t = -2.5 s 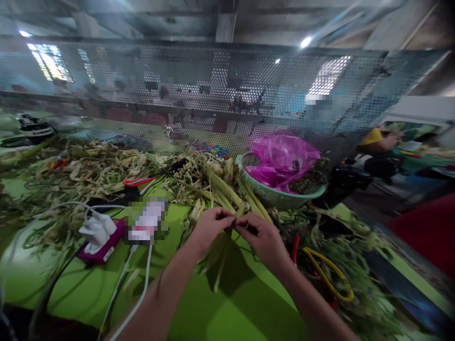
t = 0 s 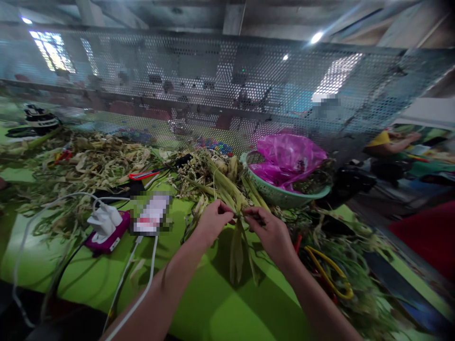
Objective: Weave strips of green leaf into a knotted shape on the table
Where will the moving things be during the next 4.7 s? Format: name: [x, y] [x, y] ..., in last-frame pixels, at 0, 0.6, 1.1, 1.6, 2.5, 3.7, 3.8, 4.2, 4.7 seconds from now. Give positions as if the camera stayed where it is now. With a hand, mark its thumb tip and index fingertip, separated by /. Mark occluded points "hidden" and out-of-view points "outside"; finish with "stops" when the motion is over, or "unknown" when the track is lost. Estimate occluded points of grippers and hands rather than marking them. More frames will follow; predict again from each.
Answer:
left hand: [232, 214]/[229, 212] [225, 215]/[230, 217] [231, 209]/[229, 214] [227, 211]/[228, 215] [242, 214]/[241, 219] [239, 220]/[239, 219] [237, 220]/[239, 218] [240, 215]/[235, 217] [239, 213]/[232, 214]

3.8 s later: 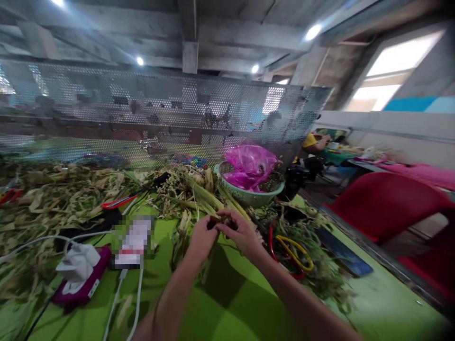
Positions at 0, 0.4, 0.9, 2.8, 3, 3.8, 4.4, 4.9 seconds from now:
woven green leaf strips: [215, 228] [217, 227] [215, 231] [207, 234] [205, 234] [206, 231] [208, 230] [210, 231]
scissors with red and yellow handles: [287, 251] [287, 251] [287, 251] [278, 247] [277, 249] [265, 261] [251, 259] [240, 250]
left hand: [219, 227]/[220, 225] [220, 222]/[216, 225] [219, 220]/[214, 223] [212, 216]/[210, 218] [210, 214]/[208, 217] [206, 211]/[205, 212] [207, 211]/[206, 212] [210, 213]/[210, 213]
right hand: [218, 224]/[217, 214] [223, 221]/[223, 219] [219, 217]/[221, 220] [278, 255]/[274, 236] unknown

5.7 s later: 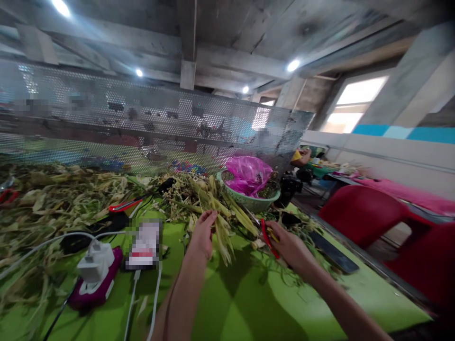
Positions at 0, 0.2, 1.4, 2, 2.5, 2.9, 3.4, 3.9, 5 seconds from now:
woven green leaf strips: [220, 225] [218, 225] [223, 206] [228, 208] [230, 209] [230, 208] [226, 206] [231, 209] [232, 214]
scissors with red and yellow handles: [269, 235] [272, 239] hidden [285, 240] stops
left hand: [218, 212]/[213, 213] [216, 211]/[212, 213] [225, 211]/[229, 216] [230, 214]/[231, 216] [231, 214]/[229, 221] [231, 214]/[230, 220] [229, 213]/[229, 213] [228, 222]/[233, 224] [230, 219]/[233, 222]
right hand: [265, 235]/[260, 224] [274, 230]/[270, 226] [240, 193]/[240, 189] [234, 207]/[233, 205] [238, 205]/[236, 203] [240, 204]/[241, 209] [229, 211]/[230, 219] [234, 209]/[235, 210] [234, 210]/[233, 213]

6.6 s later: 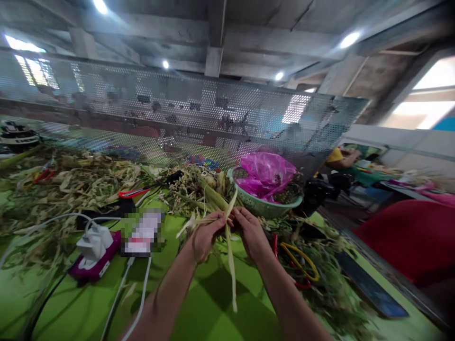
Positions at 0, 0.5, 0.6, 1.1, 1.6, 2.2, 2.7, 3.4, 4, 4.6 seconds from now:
woven green leaf strips: [227, 221] [211, 209] [211, 210] [211, 212] [208, 212] [214, 213] [221, 218] [220, 215] [218, 214] [229, 214]
left hand: [228, 217]/[230, 224] [213, 208]/[215, 209] [212, 207]/[214, 209] [213, 208]/[216, 209] [210, 206]/[214, 208] [216, 209]/[219, 214] [224, 223]/[223, 226] [222, 212]/[223, 214] [222, 212]/[222, 214] [228, 219]/[229, 220]
right hand: [233, 211]/[231, 217] [218, 227]/[220, 225] [218, 228]/[219, 224] [216, 222]/[215, 213] [220, 225]/[216, 223] [224, 223]/[221, 221] [224, 228]/[221, 227] [228, 218]/[227, 215] [224, 221]/[221, 219] [230, 216]/[232, 215]

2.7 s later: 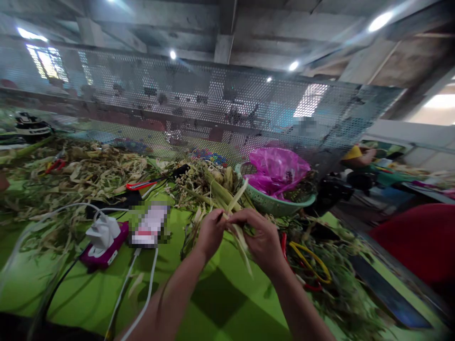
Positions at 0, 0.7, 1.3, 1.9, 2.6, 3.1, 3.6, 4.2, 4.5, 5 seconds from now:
woven green leaf strips: [229, 214] [228, 212] [226, 210] [237, 210] [231, 213] [234, 212] [232, 210] [232, 212] stops
left hand: [232, 220]/[231, 223] [230, 208]/[231, 211] [230, 208]/[230, 210] [237, 216]/[237, 217] [225, 217]/[225, 220] [233, 216]/[230, 222] [230, 214]/[231, 219] [233, 218]/[230, 223] [230, 219]/[226, 225] [228, 219]/[227, 223]
right hand: [232, 225]/[229, 224] [237, 215]/[236, 212] [232, 218]/[229, 216] [239, 212]/[240, 212] [234, 221]/[236, 216] [246, 208]/[242, 204] [239, 209]/[237, 210] [236, 216]/[236, 218] stops

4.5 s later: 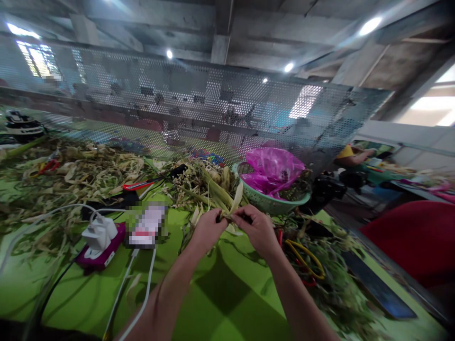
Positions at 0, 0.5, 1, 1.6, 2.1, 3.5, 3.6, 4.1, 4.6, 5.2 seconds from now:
woven green leaf strips: [231, 213] [231, 212] [229, 211] [229, 215] [236, 221] [236, 215] [230, 212] [229, 209] [223, 206] [232, 212]
left hand: [227, 218]/[223, 224] [226, 218]/[225, 222] [229, 219]/[225, 222] [231, 225]/[231, 230] [235, 241]/[235, 244] [241, 220]/[243, 234] [234, 214]/[239, 225] [227, 206]/[231, 213] [222, 205]/[225, 211] [234, 214]/[238, 221]
right hand: [233, 215]/[233, 218] [234, 214]/[234, 218] [232, 215]/[228, 213] [227, 220]/[222, 214] [244, 209]/[245, 204] [242, 207]/[240, 208] [239, 209]/[235, 208] [251, 204]/[252, 201] [232, 217]/[235, 223] [241, 207]/[241, 212]

